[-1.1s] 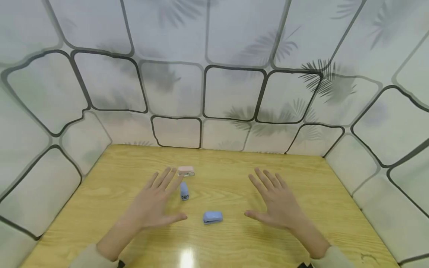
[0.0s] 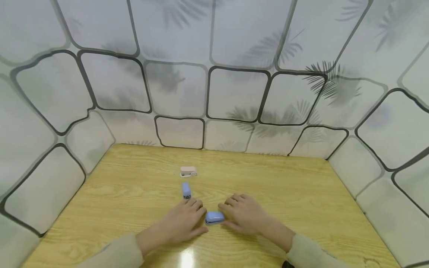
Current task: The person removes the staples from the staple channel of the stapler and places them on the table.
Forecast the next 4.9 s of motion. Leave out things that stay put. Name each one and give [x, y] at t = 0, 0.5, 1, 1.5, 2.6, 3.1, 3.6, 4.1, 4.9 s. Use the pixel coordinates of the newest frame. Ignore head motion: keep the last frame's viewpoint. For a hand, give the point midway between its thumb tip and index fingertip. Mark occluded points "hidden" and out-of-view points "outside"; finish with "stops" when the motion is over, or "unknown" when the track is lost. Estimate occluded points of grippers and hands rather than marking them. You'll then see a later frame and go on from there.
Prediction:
blue mini stapler: [214, 217] [219, 218] [233, 215] [248, 213] [258, 210] stops
left hand: [207, 220] [213, 220] [227, 217] [241, 214] [251, 211] stops
right hand: [220, 214] [225, 217] [239, 216] [254, 214] [257, 210] [257, 210] [256, 210] [257, 209] [265, 206]

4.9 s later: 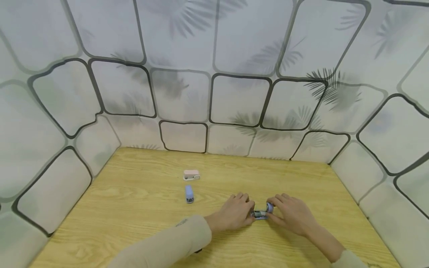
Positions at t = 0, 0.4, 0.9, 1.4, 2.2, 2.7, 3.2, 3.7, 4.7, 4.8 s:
blue mini stapler: [263, 213] [265, 216] [269, 214] [266, 213] [269, 210] [273, 207] stops
right hand: [267, 210] [272, 210] [275, 209] [274, 203] [277, 199] [279, 201] [274, 203] [268, 207] [264, 210] [264, 210]

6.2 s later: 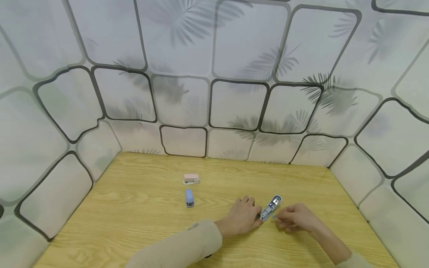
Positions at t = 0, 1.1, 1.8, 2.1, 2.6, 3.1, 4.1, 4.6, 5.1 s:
blue mini stapler: [189, 198] [189, 198] [189, 198] [189, 198] [189, 198] [189, 198] [196, 199] [204, 201] [213, 204]
strip of metal staples: [273, 218] [276, 227] stops
left hand: [261, 218] [261, 218] [236, 212] [216, 207] [187, 199] [186, 201] [194, 203] [200, 206] [208, 209]
right hand: [276, 216] [277, 224] [259, 210] [244, 207] [217, 206] [200, 200] [198, 197] [205, 201] [215, 203]

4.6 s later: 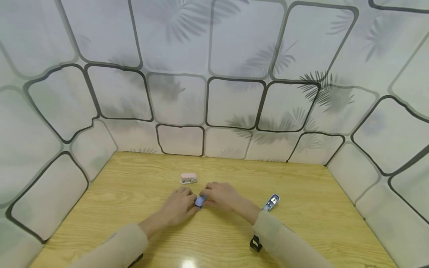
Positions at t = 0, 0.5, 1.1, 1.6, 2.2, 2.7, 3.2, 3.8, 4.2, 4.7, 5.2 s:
blue mini stapler: [201, 200] [210, 203] [220, 204] [221, 204] [220, 204] [222, 203] [224, 203] [227, 201] [229, 199] stops
left hand: [198, 206] [205, 209] [215, 208] [216, 208] [216, 207] [216, 208] [216, 210] [217, 209] [218, 208] stops
right hand: [202, 201] [212, 203] [222, 204] [221, 204] [221, 204] [222, 202] [226, 198] [233, 195] [236, 193] [239, 191] [243, 189]

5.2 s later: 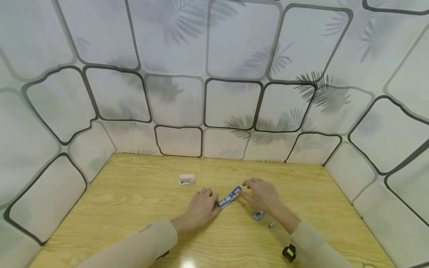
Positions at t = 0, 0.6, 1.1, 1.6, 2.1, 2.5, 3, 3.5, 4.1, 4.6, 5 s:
strip of metal staples: hidden hidden hidden hidden hidden hidden [229, 208] [228, 218] stops
left hand: [219, 206] [218, 206] [218, 206] [217, 207] [218, 207] [218, 208] [218, 207] [218, 207] [218, 207] [206, 202] [189, 191]
right hand: [241, 190] [233, 196] [225, 200] [224, 201] [223, 201] [225, 200] [231, 205] [230, 215] [230, 212] [220, 196] [205, 189]

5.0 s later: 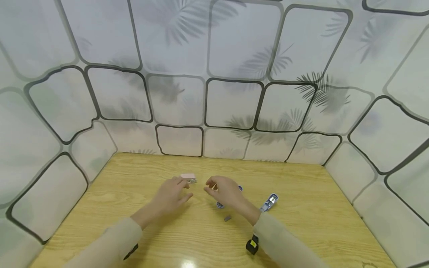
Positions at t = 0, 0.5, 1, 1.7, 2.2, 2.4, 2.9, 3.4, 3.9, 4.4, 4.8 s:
pink mini stapler: [188, 179] [188, 179] [188, 178] [188, 181] [187, 186] [187, 189] [185, 196] [185, 200] stops
left hand: [190, 191] [178, 180] [183, 177] [182, 181] [181, 188] [182, 190] [180, 198] [180, 202] [179, 204] stops
right hand: [206, 188] [194, 181] [194, 177] [194, 180] [193, 185] [194, 188] [192, 194] [192, 197] [187, 199] stops

